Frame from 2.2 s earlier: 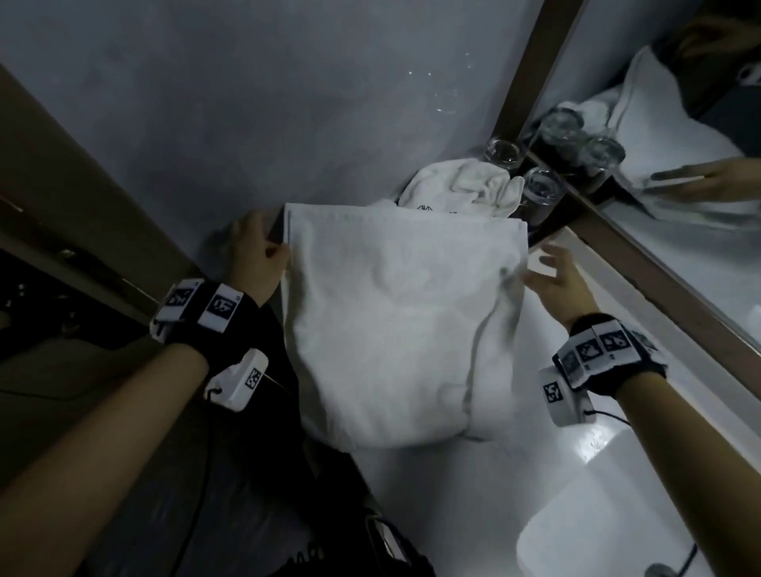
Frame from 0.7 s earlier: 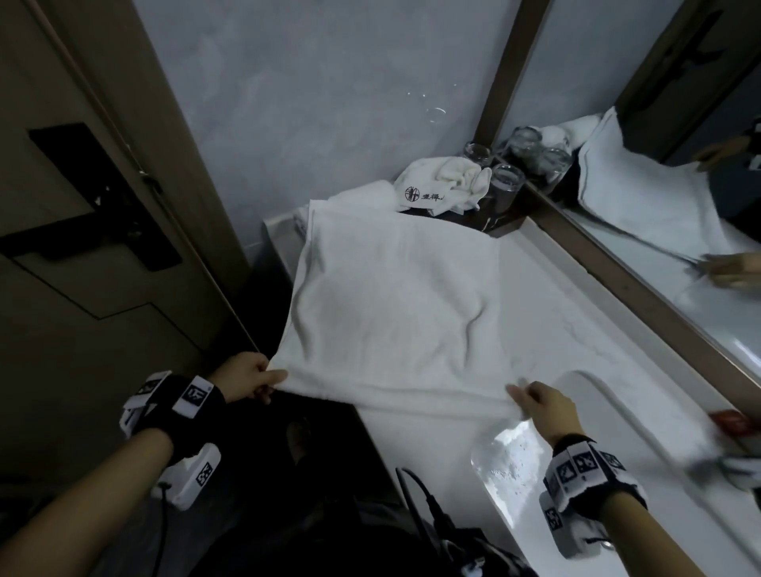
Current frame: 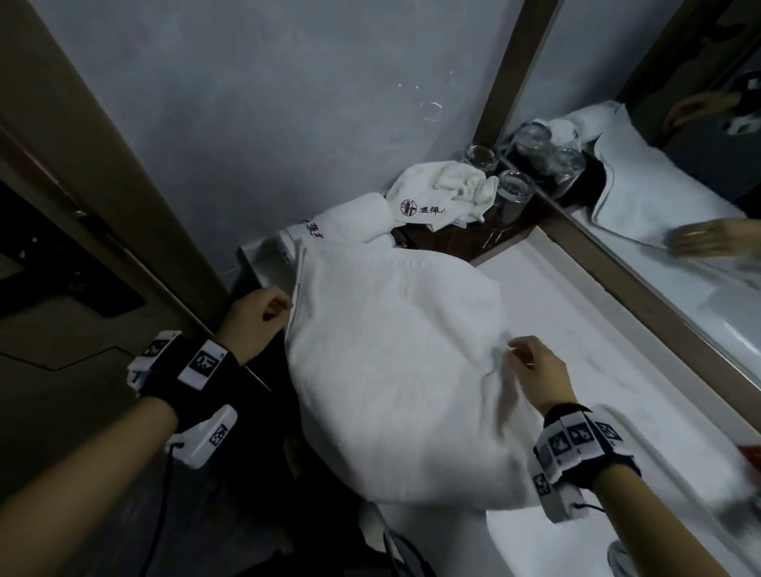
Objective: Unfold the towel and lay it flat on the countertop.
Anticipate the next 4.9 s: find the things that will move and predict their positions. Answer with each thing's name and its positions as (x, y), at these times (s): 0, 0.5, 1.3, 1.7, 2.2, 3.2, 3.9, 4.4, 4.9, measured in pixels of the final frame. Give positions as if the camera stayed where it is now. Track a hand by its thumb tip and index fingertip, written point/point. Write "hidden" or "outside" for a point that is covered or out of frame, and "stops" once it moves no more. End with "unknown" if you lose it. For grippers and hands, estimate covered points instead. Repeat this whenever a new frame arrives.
white hand towel with red lettering: (404, 375) (403, 362) (401, 361) (405, 371) (396, 382) (390, 387) (392, 373) (387, 349) (395, 309)
left hand: (282, 316)/(288, 309) (334, 266)/(347, 251) (317, 245)/(323, 250) (311, 258)/(320, 262) (303, 258)/(299, 258) (255, 293)/(248, 290) (263, 278)/(237, 282) (278, 234)/(252, 242) (289, 197)/(288, 204)
right hand: (508, 354)/(509, 347) (445, 275)/(442, 258) (440, 292)/(462, 289) (444, 313)/(455, 304) (443, 315)/(452, 307) (484, 282)/(502, 297) (490, 258)/(500, 261) (503, 256)/(514, 257) (504, 220)/(490, 216)

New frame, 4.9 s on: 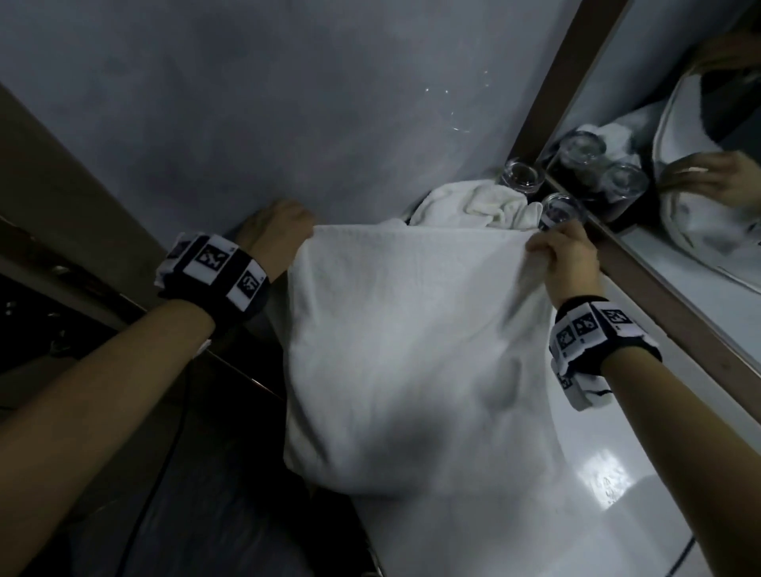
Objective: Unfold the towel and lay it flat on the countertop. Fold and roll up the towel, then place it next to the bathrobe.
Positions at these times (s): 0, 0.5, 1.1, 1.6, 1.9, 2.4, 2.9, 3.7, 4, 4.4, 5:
white hand towel with red lettering: (419, 359) (419, 359) (419, 359) (421, 362) (431, 374) (434, 376) (430, 382) (429, 393) (429, 411) (432, 475) (437, 463)
left hand: (300, 231)/(299, 237) (293, 342)/(286, 311) (438, 495)/(439, 423) (442, 498)/(442, 422) (448, 508)/(454, 434) (416, 492)/(457, 439) (312, 513)/(333, 483) (293, 515)/(323, 479) (267, 520)/(287, 519) (268, 539)/(253, 548) (329, 426)/(338, 413)
right hand: (549, 256)/(532, 250) (523, 333)/(522, 307) (541, 445)/(562, 439) (551, 461)/(553, 469) (580, 472)/(600, 510) (468, 466)/(474, 417) (447, 493)/(480, 422) (606, 514)/(547, 461) (603, 515)/(585, 525) (601, 524)/(601, 543) (529, 428)/(531, 428)

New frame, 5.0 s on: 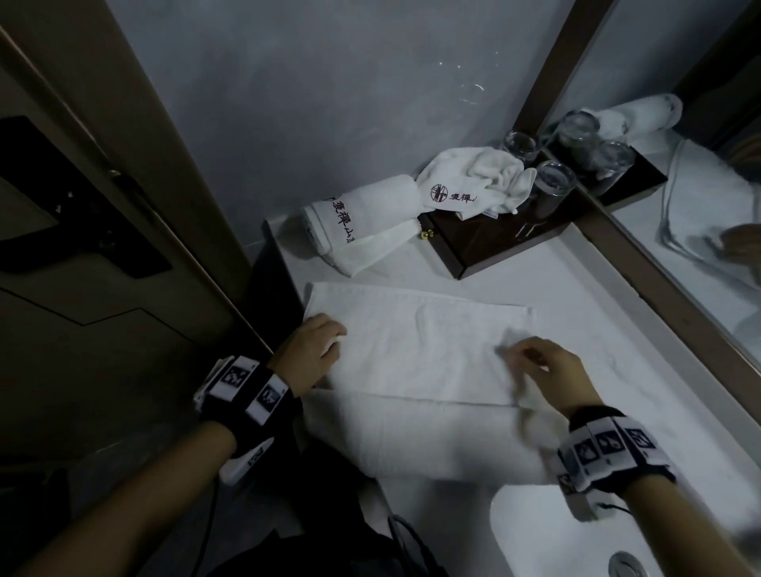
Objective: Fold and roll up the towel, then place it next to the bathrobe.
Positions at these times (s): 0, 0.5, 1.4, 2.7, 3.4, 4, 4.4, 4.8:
white hand towel with red lettering: (426, 387) (422, 377) (418, 376) (423, 371) (422, 349) (418, 345) (421, 341) (440, 371)
left hand: (333, 344)/(341, 335) (380, 303)/(374, 293) (361, 309)/(385, 302) (303, 361)/(298, 370) (323, 289)/(312, 288) (370, 411)/(376, 355) (349, 373)/(357, 370) (332, 299)/(332, 281)
right hand: (509, 358)/(511, 359) (410, 301)/(414, 290) (411, 298)/(404, 287) (548, 386)/(545, 388) (537, 320)/(543, 328) (464, 418)/(463, 356) (506, 394)/(503, 363) (571, 369)/(580, 375)

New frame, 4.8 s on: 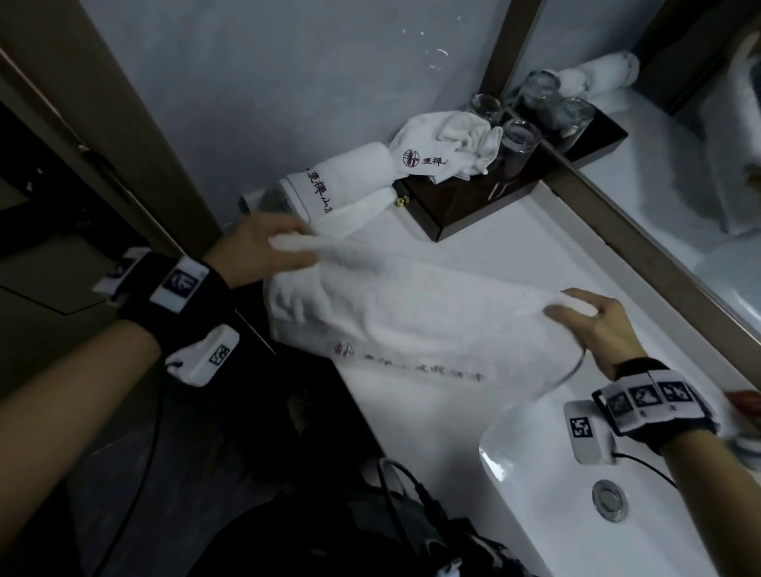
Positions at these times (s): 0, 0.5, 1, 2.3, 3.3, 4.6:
left hand: (314, 259)/(312, 242) (377, 321)/(386, 284) (398, 334)/(392, 287) (302, 339)/(369, 317) (397, 325)/(423, 300) (367, 307)/(354, 267)
right hand: (543, 308)/(550, 311) (514, 334)/(524, 300) (422, 371)/(438, 314) (534, 403)/(470, 343) (442, 332)/(431, 317) (492, 350)/(514, 317)

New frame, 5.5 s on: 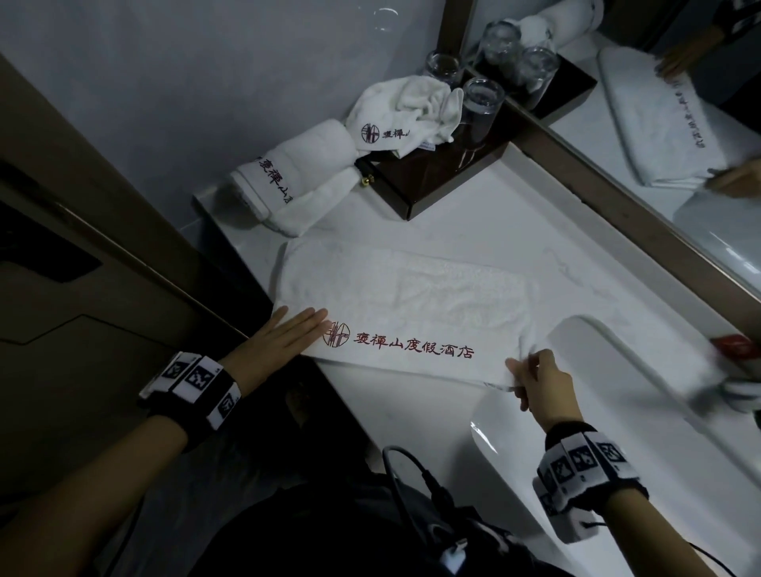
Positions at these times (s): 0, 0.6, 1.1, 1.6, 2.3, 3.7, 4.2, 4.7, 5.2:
white hand towel with red lettering: (404, 312) (400, 308) (398, 303) (400, 303) (316, 243) (371, 311) (381, 301) (365, 293) (371, 296)
left hand: (264, 347)/(323, 318) (325, 303)/(336, 272) (329, 270)/(302, 233) (316, 297)/(305, 274) (327, 329)/(317, 296) (244, 279)/(255, 279) (301, 221)/(291, 160) (384, 368)/(382, 319) (396, 399)/(410, 346)
right hand: (510, 358)/(522, 368) (433, 339)/(433, 299) (428, 349)/(426, 301) (377, 277)/(377, 275) (314, 205)/(307, 199) (480, 320)/(511, 307) (448, 327)/(474, 316) (428, 357)/(429, 350) (440, 364)/(453, 347)

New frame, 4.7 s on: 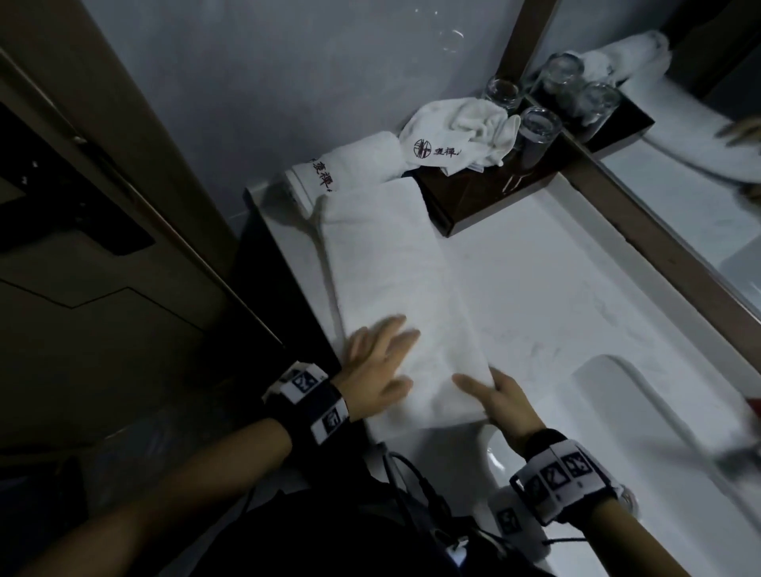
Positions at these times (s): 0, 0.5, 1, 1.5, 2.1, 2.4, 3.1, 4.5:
white hand towel with red lettering: (398, 303) (405, 307) (402, 311) (404, 317) (403, 317) (402, 316) (398, 297) (395, 329)
left hand: (409, 380)/(412, 331) (416, 412)/(436, 361) (402, 426)/(422, 376) (355, 410)/(380, 386) (372, 419)/(394, 411) (372, 427)/(384, 410) (365, 351)/(363, 345) (372, 396)/(379, 364)
right hand: (454, 376)/(454, 368) (466, 384)/(479, 369) (492, 420)/(456, 382) (464, 401)/(458, 396) (453, 393)/(440, 383) (451, 429)/(435, 398) (442, 347)/(448, 344) (442, 373)/(443, 348)

